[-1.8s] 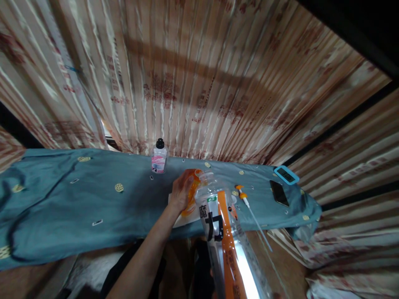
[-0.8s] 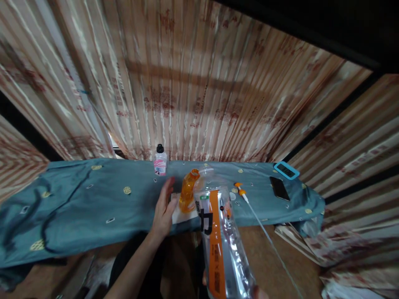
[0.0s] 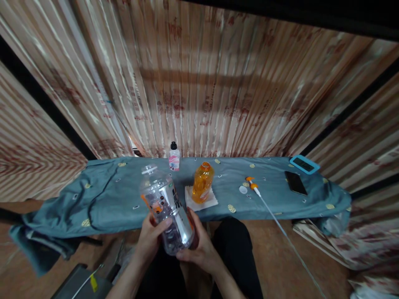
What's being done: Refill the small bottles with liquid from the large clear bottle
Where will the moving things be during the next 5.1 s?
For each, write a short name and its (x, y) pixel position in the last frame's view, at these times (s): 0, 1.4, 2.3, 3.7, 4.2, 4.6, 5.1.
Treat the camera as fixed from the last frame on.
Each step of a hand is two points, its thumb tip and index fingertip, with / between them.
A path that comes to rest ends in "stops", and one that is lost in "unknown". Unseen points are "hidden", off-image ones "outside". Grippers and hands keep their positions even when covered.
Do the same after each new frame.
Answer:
large clear plastic bottle: (167, 212) (152, 186) stops
orange pump dispenser top: (252, 184) (252, 184) outside (219, 149) (207, 158) stops
left hand: (172, 217)/(167, 210) (164, 198)/(143, 187) (208, 186)/(191, 167) (207, 188)/(200, 175) stops
right hand: (179, 260)/(186, 209) (255, 192)/(260, 190) outside (208, 159)/(210, 158) (201, 170)/(205, 159) (201, 167)/(202, 162) (199, 169)/(205, 160)

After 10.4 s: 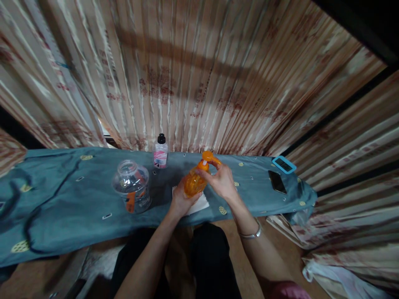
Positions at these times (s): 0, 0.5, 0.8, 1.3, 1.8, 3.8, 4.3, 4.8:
orange pump dispenser top: (205, 161) (205, 162) (206, 162) (200, 160) (203, 163) (202, 162) (198, 163) (194, 164)
white paper tissue: (196, 203) (196, 203) (196, 203) (194, 207) (223, 185) (212, 177) (208, 169) (207, 179)
left hand: (200, 193)/(193, 178) (200, 192)/(193, 178) (199, 193)/(191, 177) (198, 193)/(190, 180) (198, 194)/(189, 180) (200, 197)/(184, 176) (198, 197)/(182, 176) (195, 197)/(179, 178)
right hand: (197, 168)/(200, 162) (197, 169)/(198, 164) (201, 170)/(203, 161) (196, 198)/(197, 196) (227, 174)/(220, 174) (213, 178)/(199, 175) (205, 166)/(198, 172) (201, 181)/(194, 187)

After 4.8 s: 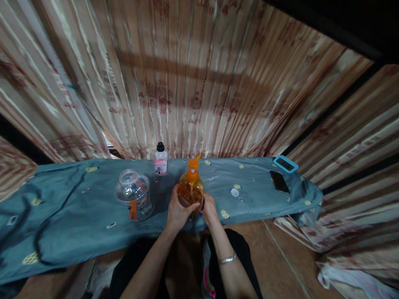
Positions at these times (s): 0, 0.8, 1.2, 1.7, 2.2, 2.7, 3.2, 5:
small orange bottle: (191, 190) (194, 186) (189, 183) (190, 182) (192, 186) (195, 182) (192, 179) (217, 179)
orange pump dispenser top: (193, 169) (200, 163) (197, 163) (198, 162) (200, 162) (202, 160) (195, 157) (232, 156)
white paper tissue: (205, 183) (205, 197) (205, 174) (205, 176) (199, 197) (198, 198) (204, 178) (185, 198)
left hand: (196, 202)/(180, 184) (193, 197)/(185, 180) (195, 194)/(184, 182) (197, 193)/(187, 181) (190, 199)/(187, 183) (186, 199)/(188, 186) (200, 187)/(189, 177) (218, 194)/(209, 172)
right hand: (201, 185)/(194, 192) (205, 196)/(198, 196) (197, 188)/(196, 182) (197, 190)/(200, 180) (193, 209)/(195, 198) (187, 218)/(189, 204) (200, 189)/(200, 179) (205, 191)/(213, 182)

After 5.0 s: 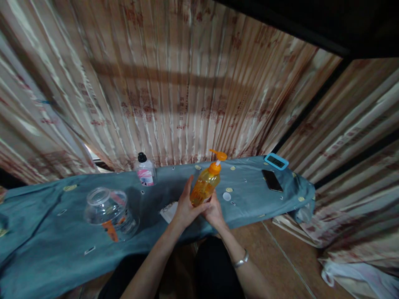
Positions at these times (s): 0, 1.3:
white paper tissue: (170, 212) (182, 212)
left hand: (205, 203)/(195, 181) (169, 232)/(181, 225)

